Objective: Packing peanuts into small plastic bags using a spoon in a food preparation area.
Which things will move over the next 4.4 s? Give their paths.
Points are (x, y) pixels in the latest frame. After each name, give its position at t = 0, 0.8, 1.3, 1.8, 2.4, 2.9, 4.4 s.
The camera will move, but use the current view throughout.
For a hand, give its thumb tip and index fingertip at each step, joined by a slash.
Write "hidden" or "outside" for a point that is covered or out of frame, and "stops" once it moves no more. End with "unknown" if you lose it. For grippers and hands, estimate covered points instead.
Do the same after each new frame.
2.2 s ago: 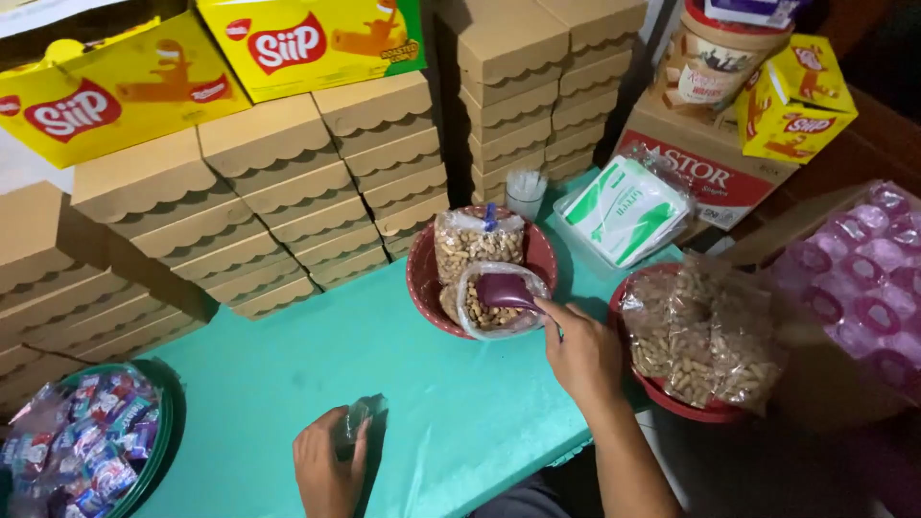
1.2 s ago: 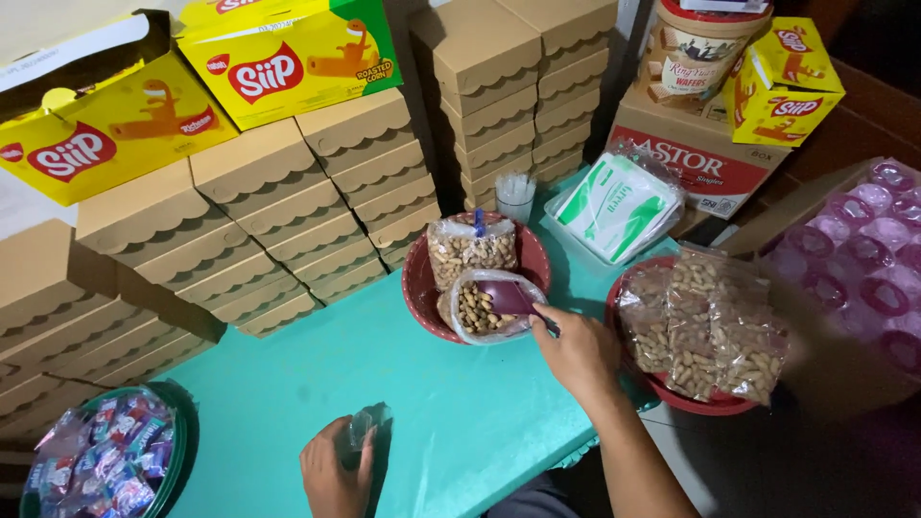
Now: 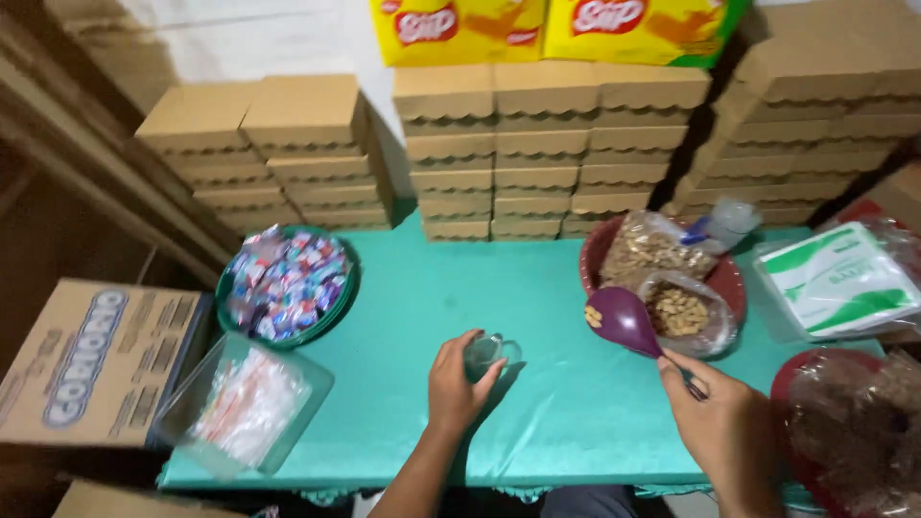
purple plastic spoon: (630, 325) (497, 347) (560, 329) (700, 330) (675, 328) (668, 319) (676, 310)
left hand: (504, 361)/(479, 332) (495, 360)/(468, 334) (487, 360)/(465, 333) (483, 359)/(454, 329) stops
right hand: (661, 370)/(663, 356) (529, 381)/(527, 357) (589, 369)/(592, 356) (736, 368)/(726, 369) (700, 347)/(710, 380) (694, 344)/(686, 355) (696, 344)/(693, 335)

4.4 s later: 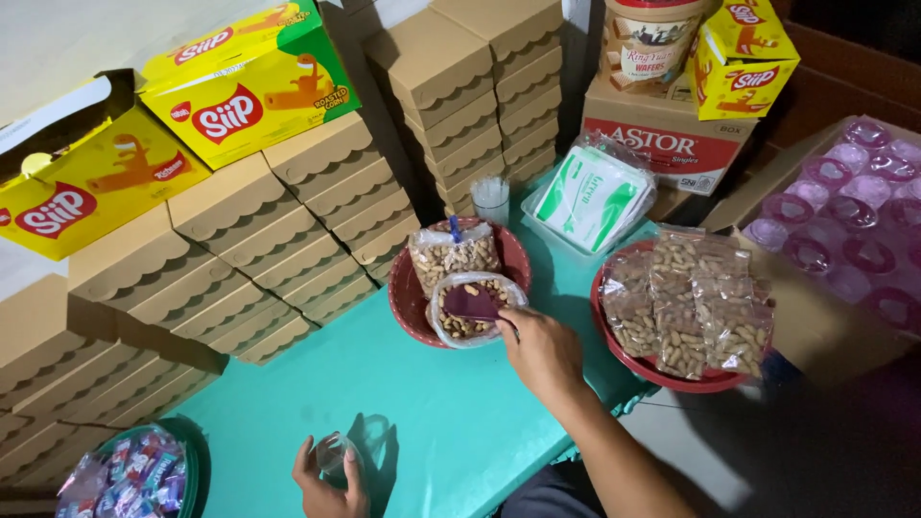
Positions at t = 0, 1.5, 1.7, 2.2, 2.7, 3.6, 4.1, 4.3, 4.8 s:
purple plastic spoon: (475, 304) (449, 335) (398, 373) (306, 453) (318, 450) (493, 309) (465, 303) (472, 309) (470, 312)
small clear plastic cup with hinged lid: (334, 456) (337, 454) (331, 456) (317, 468) (322, 464) (324, 453) (328, 451) stops
right hand: (502, 323)/(501, 314) (493, 351)/(497, 346) (442, 385)/(448, 384) (346, 457)/(343, 449) (358, 454)/(357, 447) (526, 334)/(525, 318) (490, 323)/(488, 309) (501, 330)/(498, 319) (499, 330)/(500, 322)

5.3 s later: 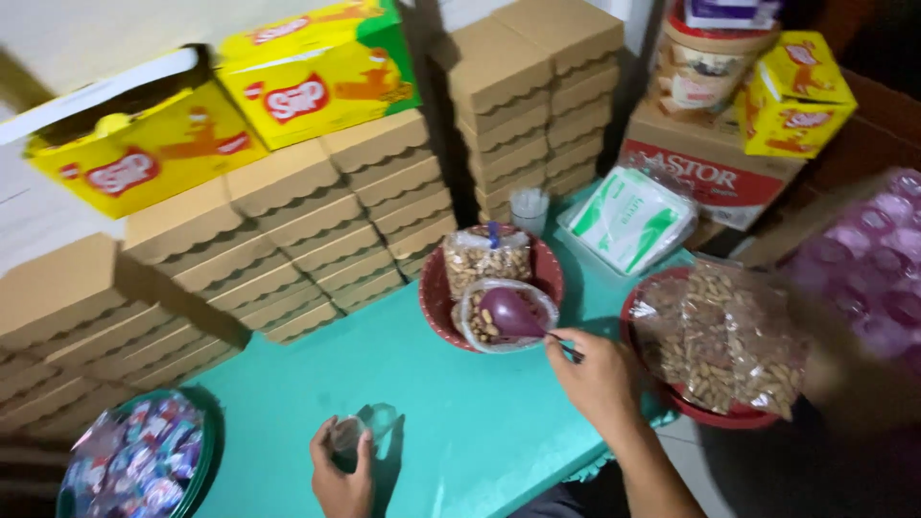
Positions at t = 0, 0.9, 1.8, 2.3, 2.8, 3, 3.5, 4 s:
purple plastic spoon: (518, 315) (342, 415) (380, 382) (503, 320) (515, 318) (511, 328) (518, 310) (534, 299)
small clear plastic cup with hinged lid: (347, 436) (328, 445) (331, 447) (337, 440) (344, 435) (348, 434) stops
left hand: (365, 434)/(335, 419) (348, 444)/(318, 424) (348, 442)/(318, 426) (359, 438)/(326, 421) (367, 431)/(326, 416) (372, 430)/(330, 415) (375, 424)/(333, 411) (376, 423)/(334, 412)
right hand: (548, 342)/(550, 335) (381, 436)/(381, 420) (424, 408)/(421, 391) (544, 356)/(537, 338) (548, 340)/(543, 330) (545, 341)/(537, 338) (550, 321)/(546, 315) (555, 321)/(552, 303)

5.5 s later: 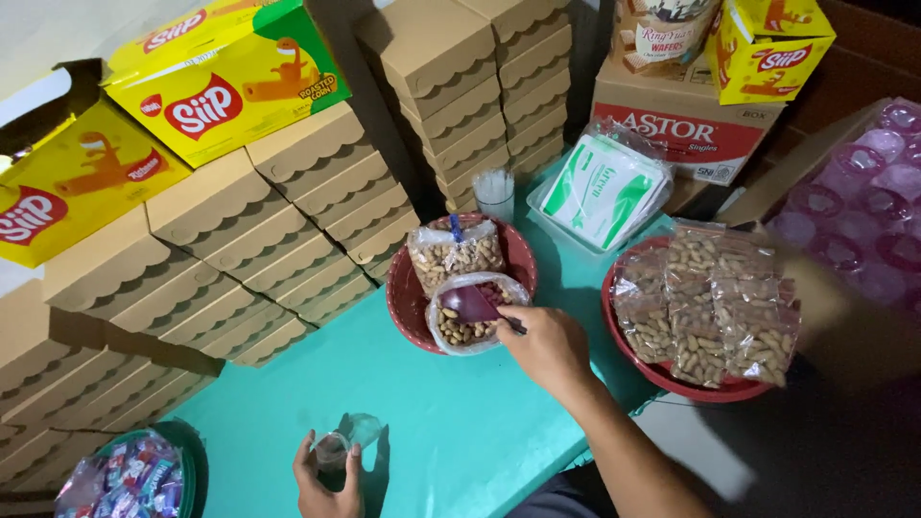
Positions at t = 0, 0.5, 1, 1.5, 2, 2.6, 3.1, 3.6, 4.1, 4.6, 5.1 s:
purple plastic spoon: (473, 305) (471, 310) (475, 308) (482, 317) (357, 413) (298, 471) (312, 459) (436, 348) (489, 315) (479, 309) (465, 317)
small clear plastic cup with hinged lid: (331, 452) (331, 451) (332, 450) (327, 454) (312, 473) (295, 478) (298, 478) (298, 471) (308, 465) (314, 465) (315, 461)
left hand: (356, 442)/(310, 435) (357, 443)/(311, 434) (356, 441)/(313, 432) (352, 449)/(309, 433) (333, 466)/(292, 451) (313, 477)/(282, 460) (316, 471)/(281, 457) (305, 467)/(279, 454) (322, 458)/(291, 453) (329, 457)/(290, 453) (335, 456)/(308, 446)
right hand: (500, 325)/(499, 309) (498, 333)/(499, 314) (505, 328)/(503, 316) (522, 344)/(518, 328) (402, 435)/(402, 415) (338, 485)/(323, 463) (357, 479)/(343, 456) (479, 383)/(477, 358) (519, 346)/(515, 322) (507, 336)/(504, 312) (493, 341)/(489, 322)

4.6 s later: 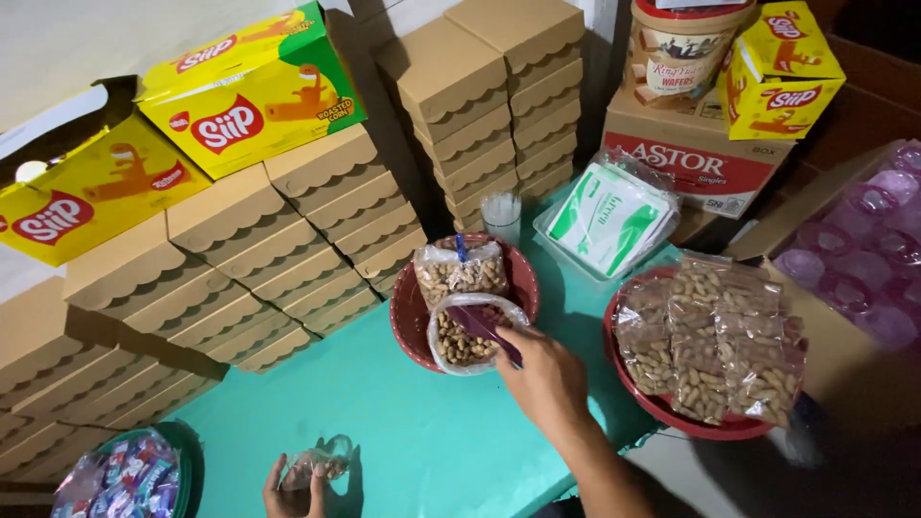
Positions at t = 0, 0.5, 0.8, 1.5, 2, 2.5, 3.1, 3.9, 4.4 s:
purple plastic spoon: (475, 324) (460, 331) (461, 334) (452, 338) (321, 420) (281, 470) (287, 462) (474, 347) (466, 347)
small clear plastic cup with hinged lid: (304, 472) (304, 467) (303, 469) (296, 472) (281, 483) (282, 487) (285, 487) (301, 471) (311, 469)
left hand: (318, 465)/(281, 458) (324, 464)/(299, 452) (321, 460)/(296, 451) (318, 472)/(284, 456) (300, 484)/(267, 461) (300, 486)/(272, 462) (302, 487)/(273, 461) (321, 469)/(289, 451) (334, 463)/(294, 450)
right hand: (501, 352)/(499, 328) (486, 356)/(484, 337) (493, 359)/(490, 341) (488, 368)/(492, 353) (356, 442)/(365, 423) (312, 491)/(311, 462) (323, 486)/(322, 460) (513, 368)/(513, 367) (501, 356)/(501, 355)

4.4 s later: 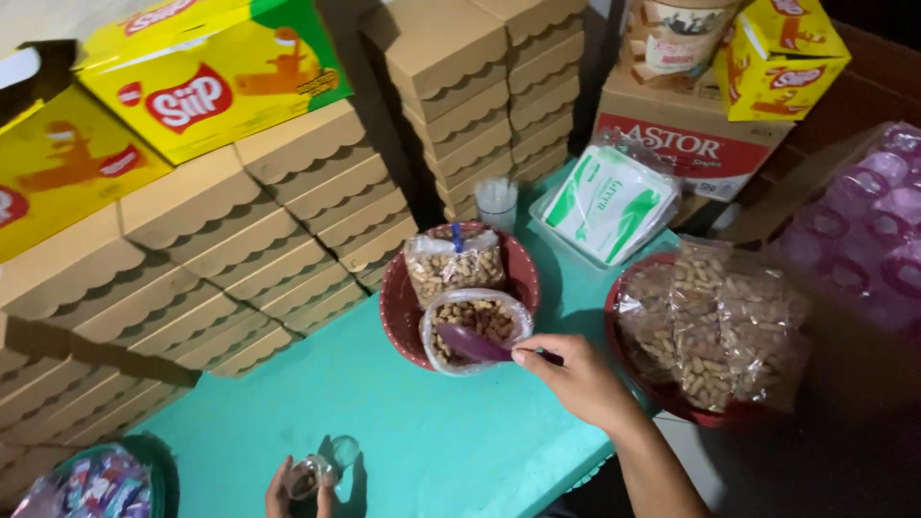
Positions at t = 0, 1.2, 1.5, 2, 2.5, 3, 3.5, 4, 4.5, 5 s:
purple plastic spoon: (476, 344) (479, 340) (486, 334) (490, 331) (485, 334) (487, 329) (493, 327) (412, 377) (298, 462) (282, 483)
small clear plastic cup with hinged lid: (307, 478) (311, 474) (313, 473) (312, 472) (314, 472) (314, 471) (311, 474) (300, 485) (291, 498) (288, 501)
left hand: (331, 470)/(287, 458) (334, 468)/(291, 457) (334, 464)/(293, 456) (335, 464)/(294, 453) (336, 466)/(294, 451) (335, 464)/(295, 452) (329, 469)/(295, 454) (328, 483)/(283, 461) (312, 498)/(276, 470) (308, 500)/(274, 472)
right hand: (516, 353)/(512, 350) (508, 353)/(508, 341) (516, 352)/(514, 336) (524, 354)/(520, 335) (520, 354)/(516, 337) (523, 349)/(518, 332) (526, 350)/(529, 339) (457, 395)/(463, 384) (340, 476)/(353, 454) (324, 498)/(322, 475)

